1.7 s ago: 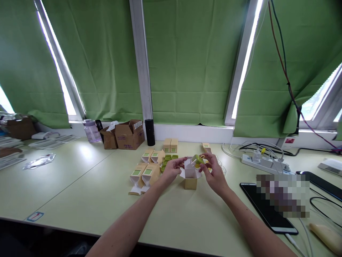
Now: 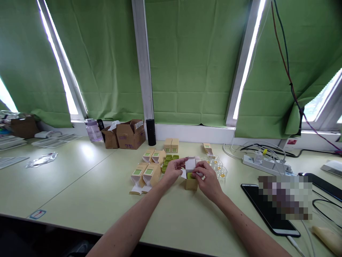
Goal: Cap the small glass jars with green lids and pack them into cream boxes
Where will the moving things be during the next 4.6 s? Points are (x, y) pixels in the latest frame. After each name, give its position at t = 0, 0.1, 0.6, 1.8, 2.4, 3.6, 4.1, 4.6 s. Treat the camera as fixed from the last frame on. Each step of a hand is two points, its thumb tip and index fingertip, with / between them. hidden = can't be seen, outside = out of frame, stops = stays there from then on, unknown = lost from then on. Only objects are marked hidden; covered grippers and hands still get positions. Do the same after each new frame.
left hand: (182, 174)/(190, 159) (182, 174)/(190, 159) (183, 174)/(190, 159) (191, 173)/(188, 162) (189, 174)/(188, 162) (190, 174)/(186, 161) (192, 173)/(189, 170) (187, 172)/(188, 171)
right hand: (194, 172)/(192, 176) (194, 172)/(192, 176) (196, 169)/(194, 173) (200, 169)/(201, 164) (197, 171)/(199, 165) (194, 172)/(197, 166) (195, 172)/(196, 167) (197, 174)/(198, 174)

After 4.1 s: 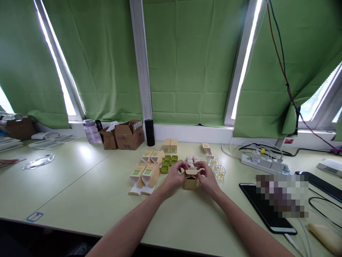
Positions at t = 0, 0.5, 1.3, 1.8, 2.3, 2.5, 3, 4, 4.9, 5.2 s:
left hand: (190, 173)/(188, 170) (186, 172)/(187, 171) (187, 173)/(186, 175) (187, 175)/(186, 176) (185, 177)/(187, 174) (185, 178)/(188, 173) (183, 172)/(186, 167) (182, 171)/(186, 166) (193, 181)/(195, 169) (191, 177)/(195, 167)
right hand: (193, 172)/(195, 167) (196, 174)/(196, 174) (198, 178)/(197, 179) (198, 179)/(198, 181) (198, 181)/(198, 185) (198, 181)/(198, 184) (200, 179)/(197, 172) (201, 175)/(197, 168) (201, 182)/(199, 181) (200, 181)/(198, 180)

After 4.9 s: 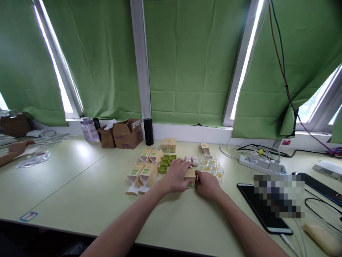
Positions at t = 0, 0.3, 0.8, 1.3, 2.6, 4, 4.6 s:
cream cardboard box: (190, 177) (189, 177) (182, 148) (180, 149) (179, 143) stops
left hand: (191, 181)/(194, 169) (189, 177)/(193, 167) (181, 149)/(187, 142) (181, 153)/(186, 145) (188, 148)/(185, 144) (159, 171)/(161, 172) (162, 171)/(164, 174)

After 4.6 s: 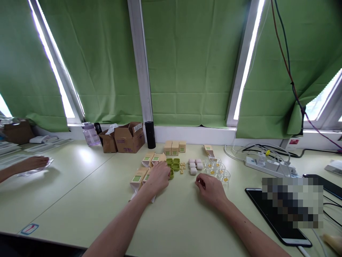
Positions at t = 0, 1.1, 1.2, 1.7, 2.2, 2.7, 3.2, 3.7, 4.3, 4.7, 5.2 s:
green square lid: (170, 173) (194, 175) (194, 174) (193, 173) (192, 175) (192, 177) (183, 168) (179, 165) (181, 166) (183, 167) (185, 169)
small gold lid knob: hidden hidden hidden hidden hidden hidden hidden (182, 172) (189, 182) (192, 179) (194, 172)
left hand: (165, 177)/(168, 180) (187, 179)/(191, 172) (187, 179)/(191, 172) (187, 175)/(187, 170) (185, 171)/(186, 175) (186, 178)/(194, 170) (183, 174)/(183, 163) (182, 172)/(177, 160) (183, 173)/(179, 160) (184, 175)/(181, 162) (185, 177)/(184, 164)
right hand: (199, 183)/(198, 184) (199, 181)/(199, 168) (200, 180)/(200, 168) (198, 181)/(197, 170) (197, 181)/(195, 170) (195, 181)/(193, 173) (194, 180)/(190, 175) (186, 183)/(181, 179) (193, 182)/(188, 185) (197, 179)/(192, 179) (198, 174)/(195, 172)

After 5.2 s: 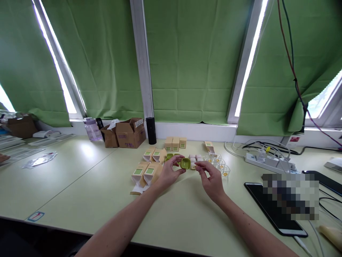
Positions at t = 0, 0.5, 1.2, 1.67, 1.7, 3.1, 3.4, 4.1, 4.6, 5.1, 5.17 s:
green square lid: (185, 163) (188, 166) (190, 170) (190, 170) (190, 170) (189, 172) (188, 168) (192, 167) stops
small gold lid knob: (194, 166) (197, 163) (193, 168) hidden hidden hidden (188, 168) stops
left hand: (185, 170)/(185, 158) (187, 173)/(186, 161) (190, 176)/(190, 164) (190, 177)/(192, 165) (190, 177)/(192, 165) (190, 178)/(192, 166) (187, 173)/(189, 162) (185, 167)/(187, 166) (188, 167)/(187, 170) stops
right hand: (198, 167)/(195, 166) (200, 162)/(199, 165) (197, 170)/(192, 168) (196, 170)/(192, 170) (196, 170)/(192, 170) (195, 172)/(191, 172) (196, 174)/(192, 163) (198, 172)/(194, 161) (197, 173)/(192, 163) stops

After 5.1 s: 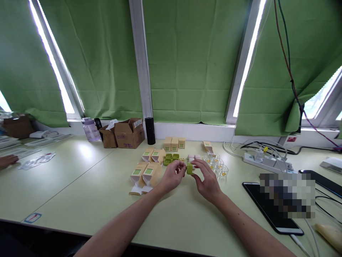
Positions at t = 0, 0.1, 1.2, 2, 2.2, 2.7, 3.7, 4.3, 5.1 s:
small gold lid knob: (185, 166) (185, 166) (186, 168) hidden hidden hidden hidden hidden (192, 170)
left hand: (187, 167)/(186, 170) (187, 167)/(186, 170) (185, 167)/(184, 170) (185, 171)/(186, 158) (188, 174)/(189, 159) (188, 173)/(190, 162) (188, 173)/(190, 161) (187, 173)/(189, 158) (187, 174)/(193, 164)
right hand: (195, 173)/(191, 163) (195, 173)/(191, 163) (195, 173)/(191, 163) (197, 173)/(193, 160) (196, 173)/(192, 162) (195, 175)/(188, 167) (195, 175)/(188, 169) (197, 170)/(195, 164) (197, 163)/(194, 171)

